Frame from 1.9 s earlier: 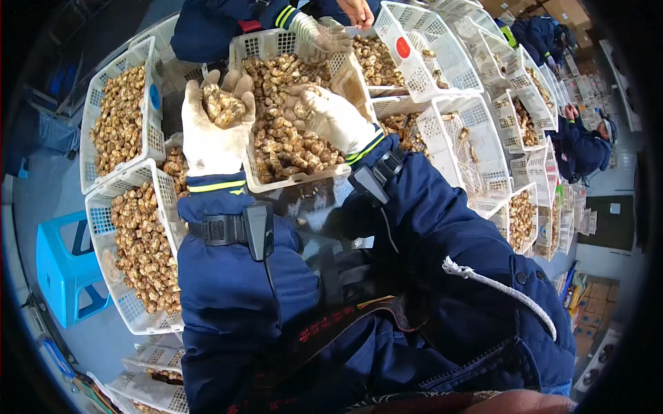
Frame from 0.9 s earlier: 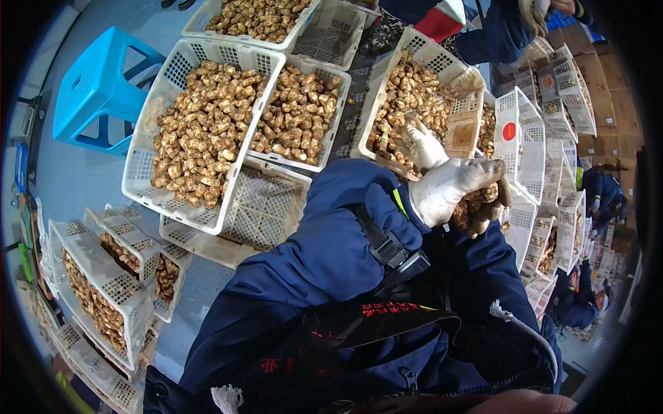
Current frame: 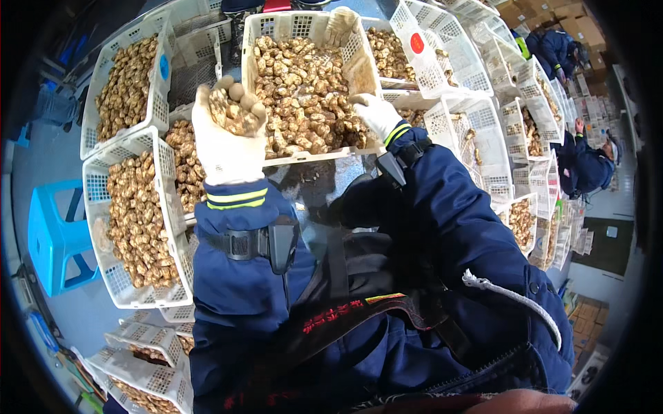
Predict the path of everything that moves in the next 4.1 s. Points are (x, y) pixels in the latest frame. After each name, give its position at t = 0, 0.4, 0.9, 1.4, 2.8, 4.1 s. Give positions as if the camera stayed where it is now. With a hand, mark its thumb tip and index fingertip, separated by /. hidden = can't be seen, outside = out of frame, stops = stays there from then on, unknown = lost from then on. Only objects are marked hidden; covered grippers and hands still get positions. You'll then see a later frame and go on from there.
handful of brown mushrooms: (232, 112) (241, 78) (235, 81) (243, 80) (247, 81) (310, 78)
left hand: (204, 88)/(226, 79) (233, 51)/(253, 49) (215, 58)/(237, 52) (224, 56)/(244, 51) (223, 62)/(246, 52) (280, 56)/(312, 50)
right hand: (356, 106)/(350, 99) (308, 130)/(296, 116) (283, 130)/(274, 120) (321, 99)/(314, 87) (295, 117)/(292, 114) (366, 41)/(329, 33)

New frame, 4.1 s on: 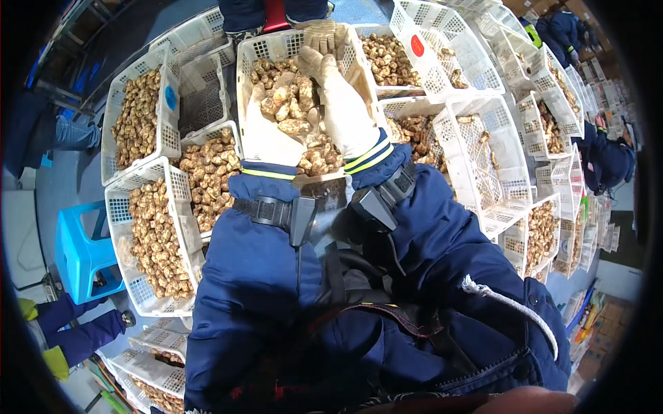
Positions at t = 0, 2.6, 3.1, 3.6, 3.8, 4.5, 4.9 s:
plump brown mushroom: hidden hidden hidden hidden hidden (316, 119) (344, 93)
left hand: (258, 86)/(289, 75) (211, 102)/(225, 88) (195, 111)/(212, 98) (200, 105)/(215, 94) (202, 108)/(219, 98) (212, 99)/(232, 89) (211, 99)/(232, 86)
right hand: (333, 60)/(304, 54) (313, 155)/(305, 138) (307, 143)/(305, 124) (270, 178)/(270, 161) (262, 180)/(267, 162) (309, 126)/(316, 119) (336, 75)/(330, 63)

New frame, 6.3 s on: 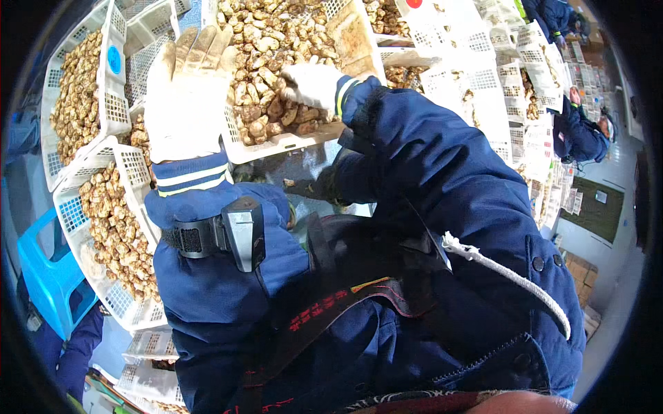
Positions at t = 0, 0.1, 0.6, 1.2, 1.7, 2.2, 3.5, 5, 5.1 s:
small tan mushroom: hidden hidden (259, 131) (355, 34) hidden hidden hidden hidden hidden
slender tan mushroom: hidden hidden hidden hidden hidden hidden hidden (413, 54) (434, 95)
left hand: (178, 48)/(201, 29) (168, 50)/(196, 29) (191, 47)/(210, 31) (174, 43)/(202, 24) (174, 48)/(198, 29) (172, 52)/(198, 32) (158, 50)/(183, 29) (204, 52)/(211, 35) (179, 66)/(193, 43)
right hand: (283, 90)/(287, 78) (304, 66)/(312, 57) (267, 127)/(255, 120) (374, 29)/(355, 17) (437, 115)/(442, 99) (248, 118)/(247, 97) (438, 111)/(434, 103) (430, 67)/(421, 59) (447, 108)/(447, 99)

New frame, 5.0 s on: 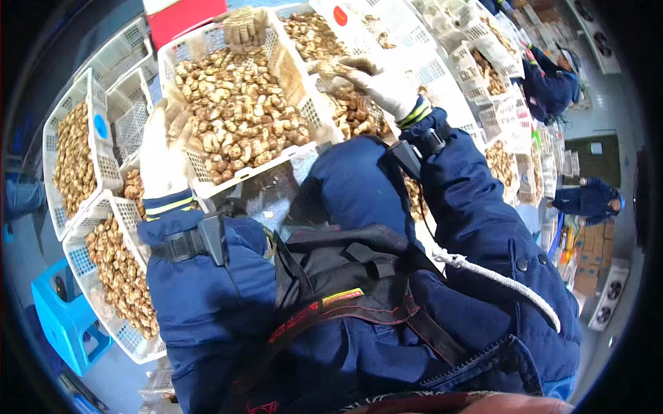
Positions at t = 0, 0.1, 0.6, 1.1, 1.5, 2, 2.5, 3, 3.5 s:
slender tan mushroom: (329, 70) (370, 102) hidden hidden hidden hidden hidden hidden hidden
small bunch of brown mushrooms: hidden hidden hidden hidden hidden (202, 160) (203, 157) (180, 150) (169, 146)
left hand: (158, 118)/(163, 102) (143, 131)/(151, 111) (181, 143)/(197, 133) (180, 152)/(191, 144) (182, 144)/(191, 140) (193, 142)/(199, 138) (184, 141)/(198, 136) (159, 145)/(173, 136) (148, 141)/(161, 129)
right hand: (346, 76)/(342, 72) (385, 109)/(385, 101) (297, 113)/(287, 106) (254, 132)/(251, 127) (224, 126)/(220, 115) (286, 126)/(278, 122) (251, 125)/(253, 112) (227, 128)/(229, 116) (210, 139)/(208, 125)

